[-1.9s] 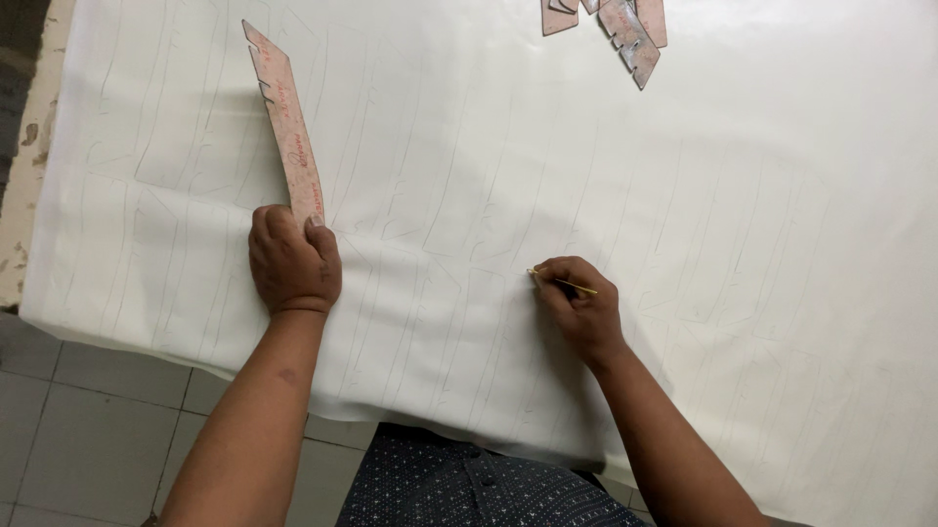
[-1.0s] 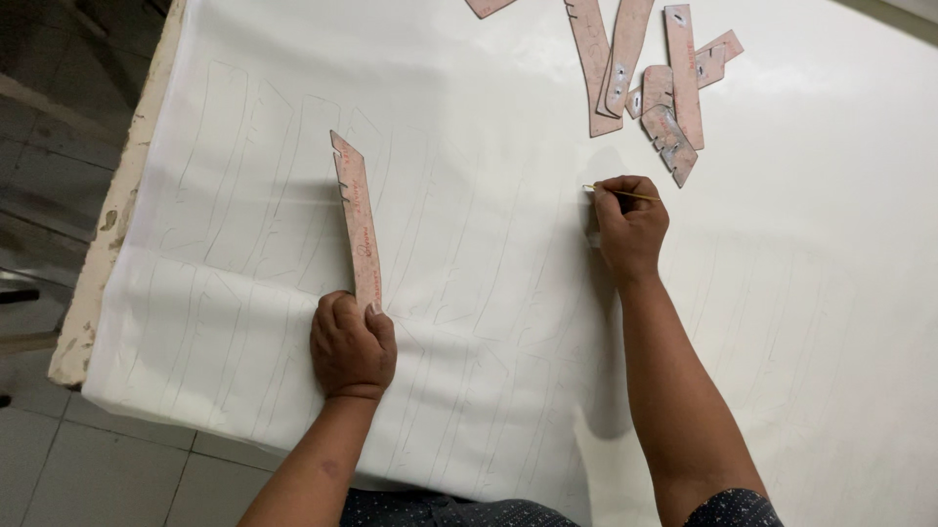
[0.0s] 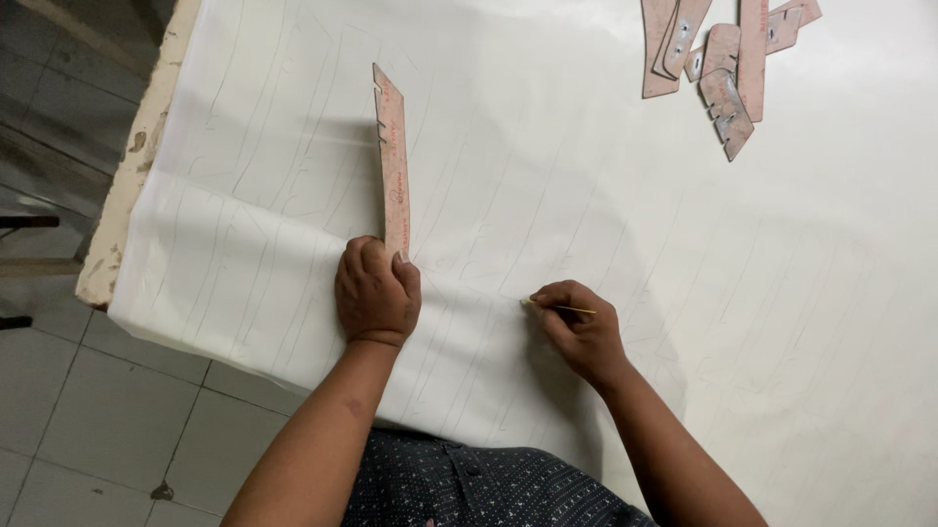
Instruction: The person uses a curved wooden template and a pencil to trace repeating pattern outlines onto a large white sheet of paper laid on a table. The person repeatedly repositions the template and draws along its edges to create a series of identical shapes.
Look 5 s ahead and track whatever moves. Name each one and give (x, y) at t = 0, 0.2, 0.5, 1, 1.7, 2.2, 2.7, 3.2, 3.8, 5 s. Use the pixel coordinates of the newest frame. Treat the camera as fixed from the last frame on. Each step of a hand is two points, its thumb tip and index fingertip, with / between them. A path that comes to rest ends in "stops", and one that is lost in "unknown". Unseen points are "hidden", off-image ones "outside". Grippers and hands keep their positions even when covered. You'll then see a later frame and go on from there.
notched wooden template with red writing: (393, 164) (392, 163) (394, 166) (400, 178) (405, 179) (406, 167) (419, 158) (643, 360) (674, 396) (629, 397)
thin yellow pencil: (564, 307) (558, 305) (556, 299) (579, 137) (578, 127) (518, 265) (599, 322) (664, 352) (733, 384) (681, 387)
left hand: (400, 259)/(382, 249) (399, 257)/(381, 247) (400, 260)/(381, 250) (405, 259)/(388, 251) (411, 257)/(395, 251) (413, 253)/(397, 245) (397, 237)/(390, 241) (562, 376)/(551, 362) (487, 260)/(485, 219) (659, 345)/(681, 316)
right hand: (543, 309)/(538, 303) (537, 307)/(537, 301) (537, 304)/(535, 297) (556, 137)/(557, 133) (557, 128)/(558, 128) (495, 273)/(493, 268) (605, 326)/(593, 301) (674, 359)/(666, 348) (710, 379)/(721, 376) (668, 385)/(674, 372)

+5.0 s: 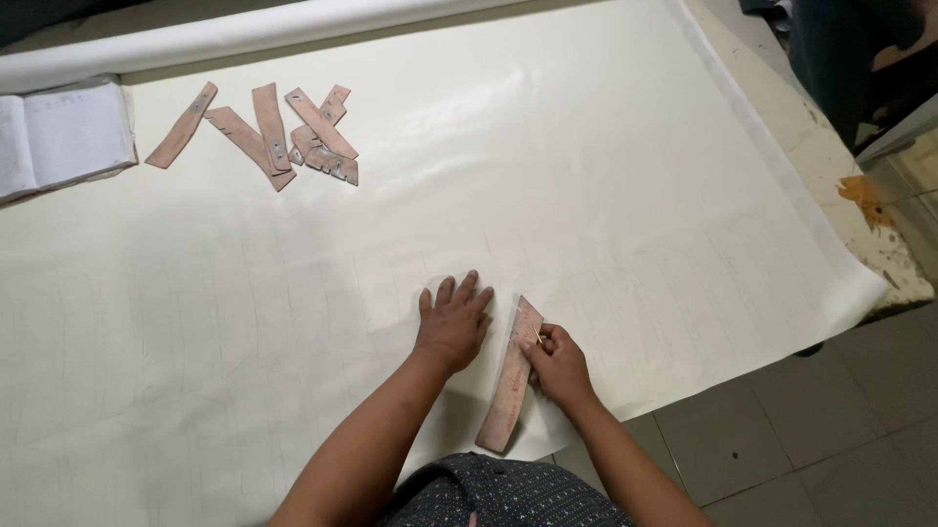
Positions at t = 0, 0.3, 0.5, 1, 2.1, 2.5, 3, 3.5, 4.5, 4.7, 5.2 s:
notched wooden template with red writing: (513, 376) (520, 358) (535, 322) (419, 317) (96, 219) (148, 267) (88, 439) outside hidden hidden hidden
thin yellow pencil: (539, 338) (524, 329) (513, 322) (485, 305) (526, 332) (530, 323) (551, 272) (507, 262) (406, 239) (393, 209) (414, 270)
left hand: (484, 321)/(487, 290) (484, 329)/(488, 295) (468, 345)/(467, 310) (420, 354)/(416, 341) (117, 258)/(89, 240) (174, 309)/(167, 292) (129, 474)/(108, 456) outside (254, 332)/(222, 302) (252, 347)/(214, 317) (242, 364)/(203, 331)
right hand: (525, 344)/(531, 332) (534, 325)/(543, 312) (549, 292)/(559, 283) (476, 318)/(480, 303) (523, 336)/(528, 346) (526, 329)/(533, 334) (546, 280)/(557, 273) (430, 306)/(440, 298) (392, 248)/(407, 240) (378, 217)/(395, 208) (337, 205)/(368, 189)

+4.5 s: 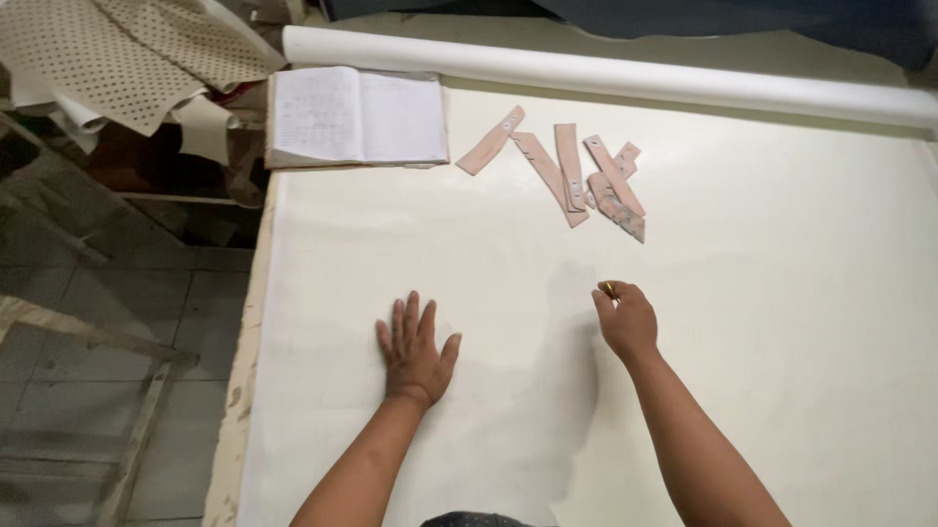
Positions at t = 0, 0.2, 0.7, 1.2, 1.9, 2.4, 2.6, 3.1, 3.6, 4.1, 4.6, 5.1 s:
curved notched wooden template: (548, 174) (548, 174) (544, 175) (596, 347) (823, 446) (883, 411) (880, 368) (916, 419) (847, 337) (846, 315) stops
thin yellow pencil: (610, 290) (595, 256) (607, 320) (621, 392) hidden hidden hidden hidden hidden (774, 367) hidden hidden
left hand: (460, 338)/(432, 300) (450, 351)/(416, 311) (431, 364)/(401, 321) (430, 347)/(398, 307) (622, 430)/(605, 383) (622, 437)/(597, 394) (623, 446)/(598, 400) (765, 387)/(780, 409) (744, 351)/(719, 332) (744, 373)/(730, 320) (744, 384)/(731, 322) (746, 386)/(732, 325)
right hand: (596, 294)/(604, 290) (582, 259)/(592, 254) (543, 236)/(573, 229) (614, 403)/(596, 389) (773, 483)/(764, 476) (811, 435)/(797, 429) (804, 402)/(792, 394) (797, 355)/(783, 347) (773, 381)/(757, 373) (762, 368)/(757, 357) (764, 380)/(753, 350) (769, 381)/(758, 351)

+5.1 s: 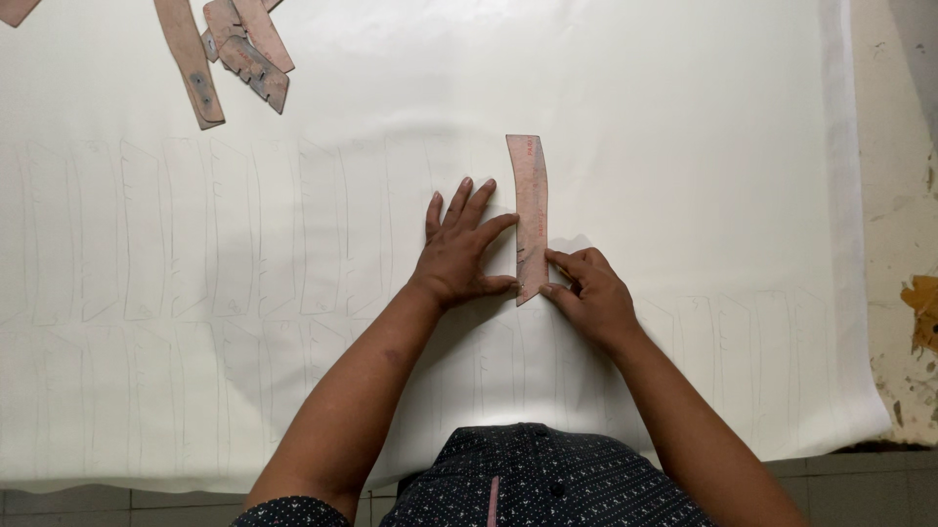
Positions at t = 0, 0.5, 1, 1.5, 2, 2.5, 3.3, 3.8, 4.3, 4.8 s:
thin yellow pencil: hidden hidden hidden hidden hidden hidden (544, 221) (535, 225) (530, 131) (555, 129)
left hand: (514, 294)/(515, 220) (517, 294)/(517, 220) (518, 294)/(518, 221) (517, 294)/(517, 220) (516, 293)/(517, 220) (518, 289)/(526, 230) (561, 297)/(554, 266) (577, 287)/(559, 261) (553, 246)/(534, 184) (545, 255)/(548, 235)
right hand: (543, 289)/(548, 252) (545, 291)/(550, 255) (546, 292)/(550, 255) (544, 291)/(550, 255) (543, 292)/(549, 255) (544, 289)/(548, 253) (530, 228)/(533, 233) (522, 236)/(527, 239) (518, 138)/(521, 134) (543, 129)/(546, 131)

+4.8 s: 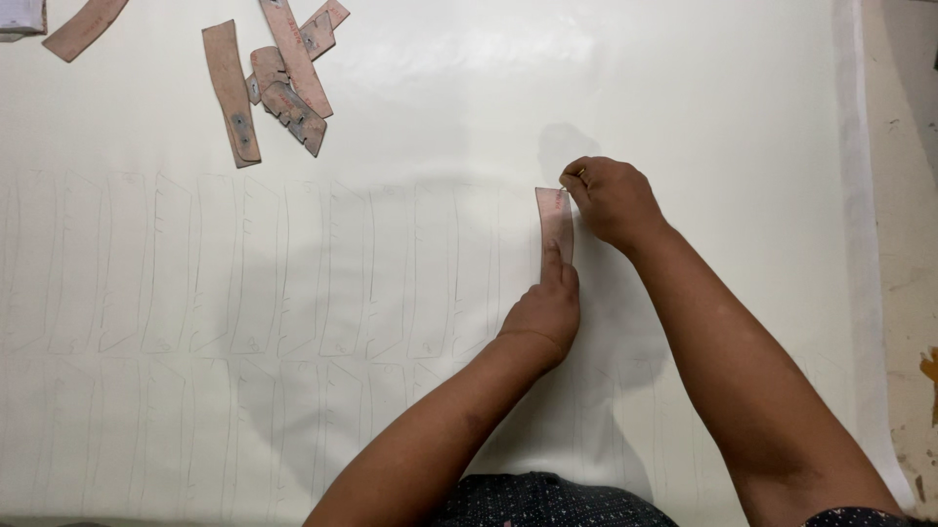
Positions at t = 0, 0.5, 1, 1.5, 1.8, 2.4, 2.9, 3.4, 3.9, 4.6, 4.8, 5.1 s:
curved notched wooden template: (557, 256) (558, 267) (555, 265) (556, 264) (557, 265) (556, 266) (554, 266) (546, 265) (607, 309) (584, 269) stops
thin yellow pencil: (576, 179) (584, 280) (577, 339) (550, 358) (557, 338) (558, 312) (551, 300) (598, 319) (652, 328) (612, 307) stops
left hand: (561, 301)/(564, 281) (543, 317)/(557, 268) (546, 323)/(555, 270) (549, 304)/(558, 273) (548, 294)/(558, 274) (548, 278)/(557, 275) (547, 279)/(556, 275) (547, 320)/(528, 294) (570, 277)/(585, 266) (569, 319)/(569, 261) stops
right hand: (565, 179)/(567, 179) (582, 284)/(582, 282) (575, 345)/(573, 340) (553, 362)/(549, 354) (558, 341)/(557, 335) (560, 316)/(556, 311) (553, 299)/(550, 297) (591, 321)/(568, 321) (645, 320)/(621, 330) (595, 315)/(597, 291) stops

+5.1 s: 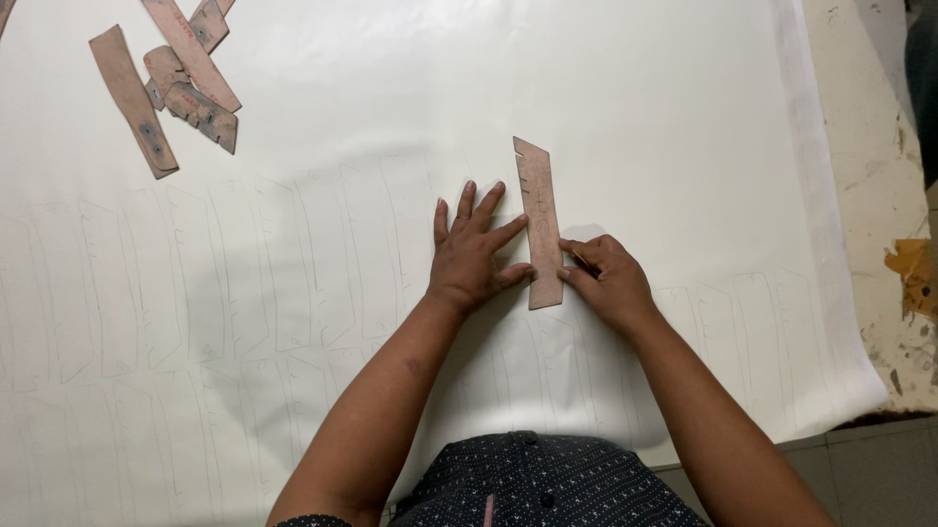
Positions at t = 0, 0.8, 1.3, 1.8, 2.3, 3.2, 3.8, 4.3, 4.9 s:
thin yellow pencil: (579, 259) (580, 259) (580, 259) (579, 260) (578, 260) (557, 215) (541, 204) (541, 178) (533, 147)
left hand: (536, 278)/(527, 220) (536, 276)/(526, 221) (528, 256)/(529, 219) (537, 270)/(527, 223) (531, 270)/(523, 226) (568, 307)/(543, 253) (568, 285)/(547, 248) (559, 263)/(542, 236) (558, 277)/(544, 224)
right hand: (563, 272)/(561, 244) (564, 273)/(560, 243) (564, 272)/(561, 244) (564, 273)/(560, 243) (564, 272)/(562, 243) (548, 226)/(551, 224) (533, 208)/(535, 205) (535, 182)/(536, 178) (528, 152)/(531, 151)

